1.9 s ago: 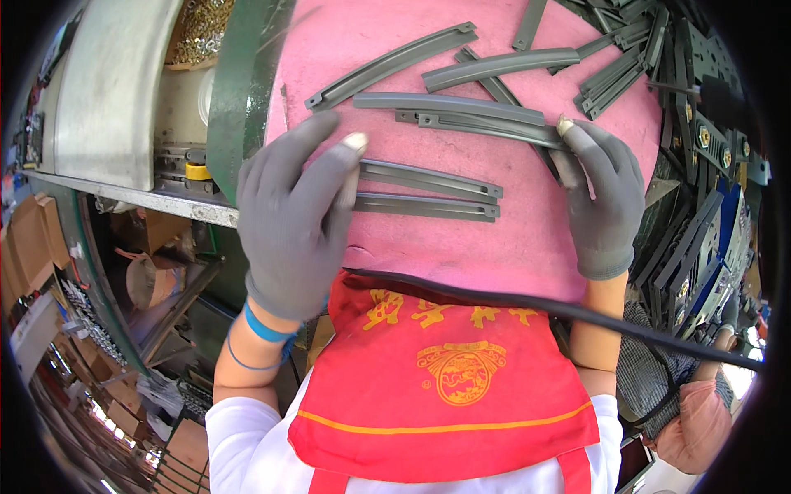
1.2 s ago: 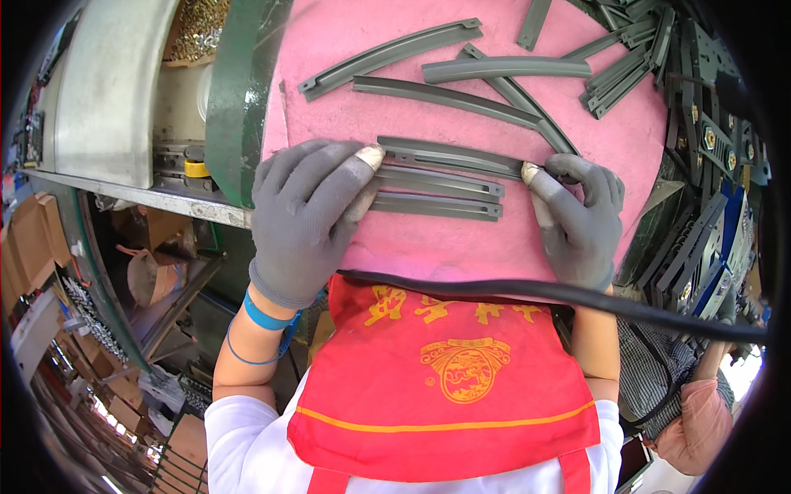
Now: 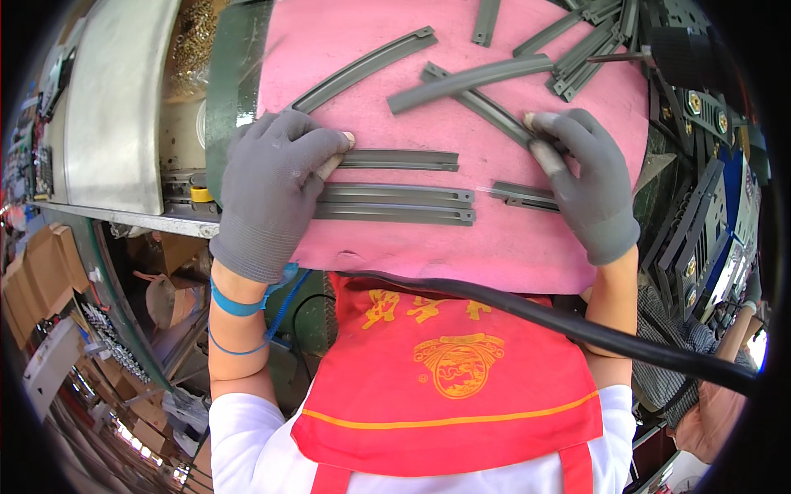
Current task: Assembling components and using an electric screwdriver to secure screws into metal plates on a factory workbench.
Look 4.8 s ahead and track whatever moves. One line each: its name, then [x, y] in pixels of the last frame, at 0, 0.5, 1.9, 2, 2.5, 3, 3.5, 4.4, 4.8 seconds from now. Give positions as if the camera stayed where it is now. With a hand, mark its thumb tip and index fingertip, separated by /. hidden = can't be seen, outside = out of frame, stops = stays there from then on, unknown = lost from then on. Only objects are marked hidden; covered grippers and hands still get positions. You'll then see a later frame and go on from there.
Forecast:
curved gray metal strip: [534, 198] [534, 198] [534, 198] [534, 198] [534, 198] [534, 198] [568, 199] [616, 201] [575, 227]
curved gray metal strip: [383, 159] [417, 160] [382, 169] [376, 178] [402, 185] stops
curved gray metal strip: [470, 78] [475, 85] [547, 172] [561, 184] [557, 182] [552, 178] hidden hidden [593, 182]
curved gray metal strip: [361, 67] [361, 67] [361, 67] [361, 67] [369, 154] stops
curved gray metal strip: [484, 109] [471, 123] [479, 98] [479, 98] [388, 114] [414, 142] [364, 145] stops
bunch of curved gray metal strips: [586, 61] [586, 61] [586, 61] [586, 61] [586, 61] [543, 92] [566, 105] [610, 134] [610, 134]
left hand: [338, 153]/[343, 138] [411, 118]/[424, 75] [307, 176]/[318, 153] [306, 177]/[308, 141] [325, 117]/[327, 103] [408, 142]/[417, 108] [605, 192]/[610, 180] [561, 198]/[576, 186] [551, 147]/[578, 134]
right hand: [543, 148]/[536, 122] [516, 135]/[506, 119] [596, 187]/[593, 175] [600, 179]/[597, 167] [494, 118]/[464, 94] [556, 113]/[541, 85] [617, 232]/[613, 205] [633, 192]/[637, 164] [632, 149]/[630, 129]

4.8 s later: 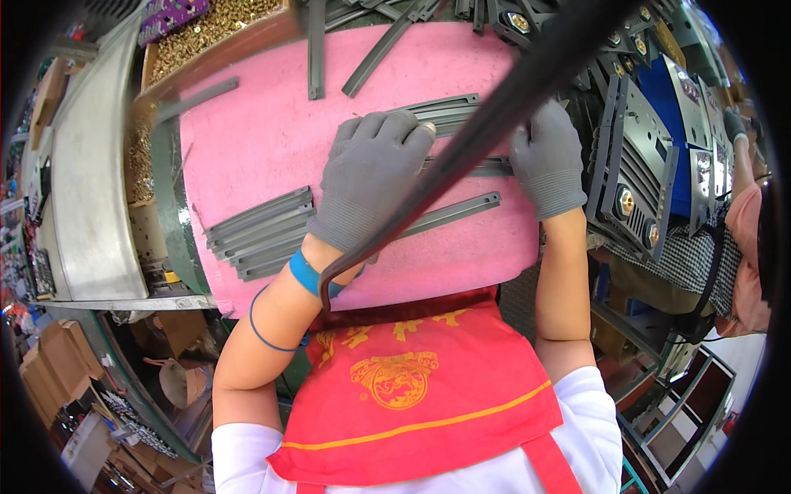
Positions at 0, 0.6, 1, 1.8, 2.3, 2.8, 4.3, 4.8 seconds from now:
gray metal panel with two brass terminals: [633, 170] [633, 170] [633, 170] [633, 170] [633, 170] [633, 170] [465, 194] [275, 234]
gray metal panel with two brass terminals: hidden hidden hidden hidden hidden hidden outside [653, 183]
curved gray metal strip: [470, 167] [421, 184] [437, 181] [463, 175] [439, 204] [421, 212] stops
curved gray metal strip: [257, 212] [257, 214] [257, 214] [249, 197] [249, 197] hidden hidden hidden
bunch of curved gray metal strips: [433, 116] [416, 89] [423, 70] stops
left hand: [412, 154]/[432, 130] [303, 209]/[314, 185] [298, 269]/[286, 229] [422, 203]/[430, 186] [396, 229]/[401, 215] [266, 96]/[262, 91] [423, 337]/[499, 256] [291, 343]/[288, 292]
right hand: [512, 116]/[503, 98] [474, 92]/[474, 73] [313, 194]/[291, 186] [495, 130]/[491, 116] [465, 154]/[464, 141] [493, 159]/[488, 115] [569, 6]/outside [632, 311]/[647, 231]

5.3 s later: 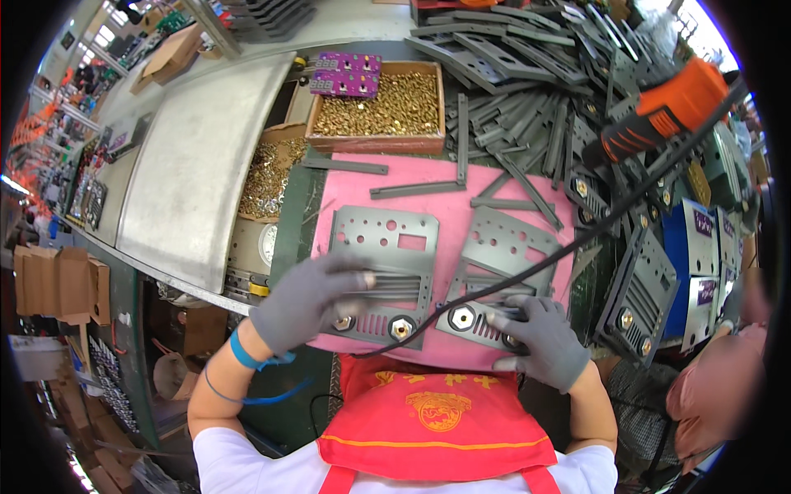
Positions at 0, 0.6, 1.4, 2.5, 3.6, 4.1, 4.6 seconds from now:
orange and black electric screwdriver: [659, 114] [662, 138] [679, 202] [662, 322] [625, 336] [653, 306] [639, 277]
handful of brass screws: hidden hidden [404, 101] [465, 295] hidden hidden hidden
left hand: [358, 305]/[372, 277] [431, 141]/[432, 112] [404, 86]/[417, 89] [477, 245]/[501, 268] [511, 271]/[532, 302] [469, 355]/[477, 337] [481, 366]/[494, 350]
right hand: [502, 362]/[491, 322] [645, 144]/[651, 116] [605, 203]/[615, 171] [709, 341]/[699, 333] [672, 358]/[678, 323] [697, 309]/[692, 294] [644, 267]/[684, 233]

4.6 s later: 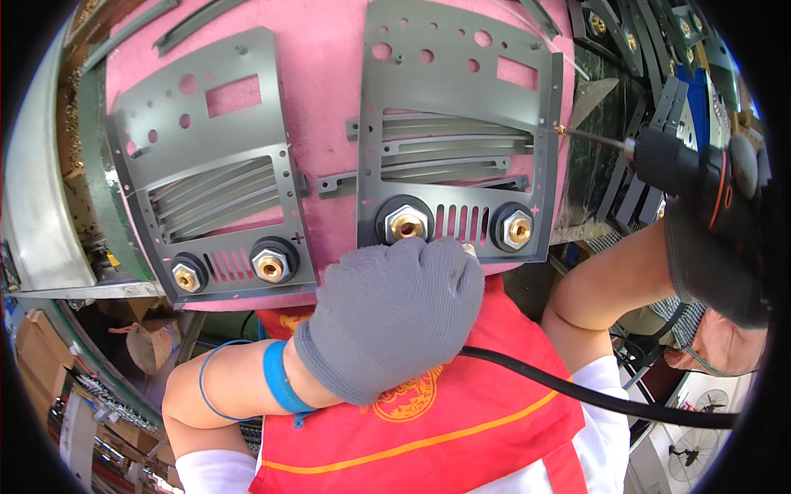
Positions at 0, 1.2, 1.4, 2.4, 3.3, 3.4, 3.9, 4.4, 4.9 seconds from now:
orange and black electric screwdriver: [704, 177] [677, 124] [674, 119] hidden [715, 257] [717, 260] [715, 255] [708, 280] [703, 226]
gray metal panel with two brass terminals: [457, 130] [444, 133] [446, 63] [447, 83] [457, 89] [457, 89] [457, 89] [457, 89] [449, 124]
left hand: [434, 288]/[453, 258] [443, 288]/[456, 255] [466, 188]/[478, 163] [516, 114]/[528, 127] [529, 109]/[528, 152] [526, 109]/[526, 144] [525, 98]/[543, 166] [536, 109]/[544, 183] [432, 276]/[454, 239]

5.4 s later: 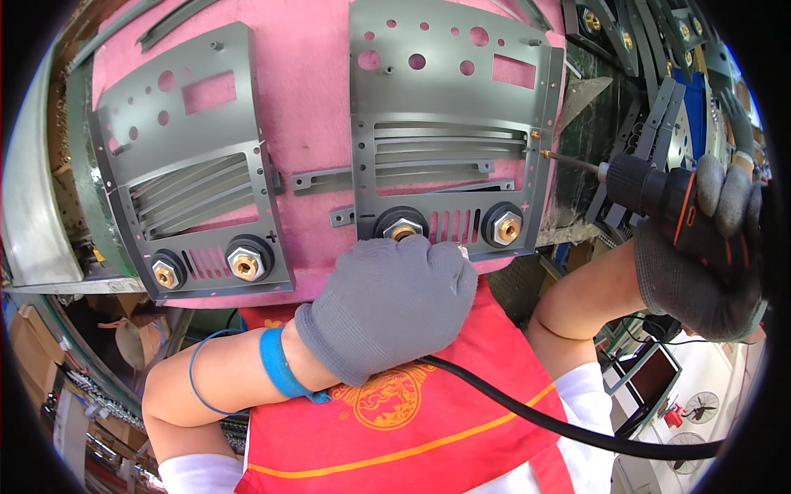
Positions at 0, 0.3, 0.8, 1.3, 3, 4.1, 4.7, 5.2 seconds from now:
orange and black electric screwdriver: [680, 204] [674, 194] [656, 203] [695, 266] [676, 273] [615, 237] [683, 272] [685, 287]
gray metal panel with two brass terminals: [451, 130] [450, 129] [458, 145] [474, 127] [401, 137] [402, 141] [404, 120] [404, 120]
handful of brass screws: hidden hidden hidden hidden hidden hidden [437, 196] [426, 215]
left hand: [426, 285]/[453, 251] [429, 285]/[459, 249] [430, 290]/[444, 270] [496, 177]/[507, 167] [391, 292]/[408, 266] [386, 296]/[399, 267] [463, 128]/[486, 152] [467, 117]/[494, 190]

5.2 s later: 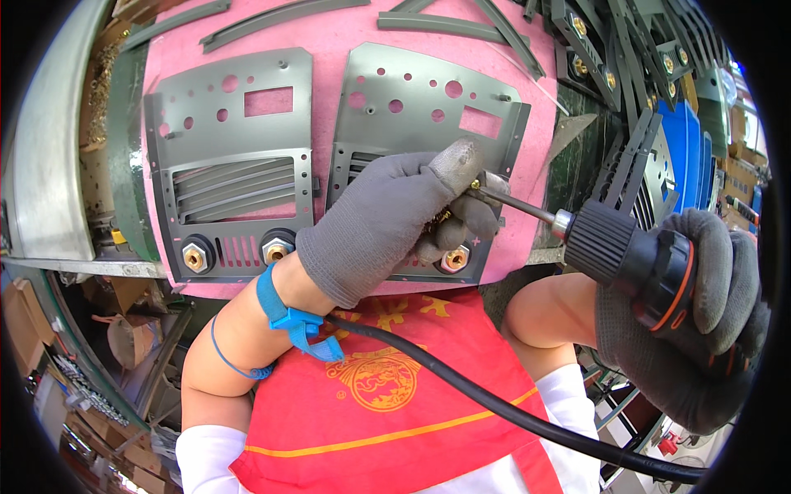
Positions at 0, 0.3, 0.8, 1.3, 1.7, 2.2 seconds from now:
orange and black electric screwdriver: [653, 272] [649, 275] [637, 268] [610, 263] [598, 258] [633, 256]
gray metal panel with two brass terminals: [426, 146] [426, 146] [424, 162] [443, 168] [444, 173] [441, 130]
left hand: [474, 144]/[492, 203] [472, 147]/[502, 202] [380, 295]/[406, 269] [396, 296]/[426, 271] [406, 298]/[409, 284] [427, 260]/[442, 232]
right hand: [735, 375]/[745, 344] [718, 395]/[730, 362] [704, 376]/[718, 326] [681, 336]/[677, 288] [665, 324]/[661, 279] [695, 360]/[705, 298]

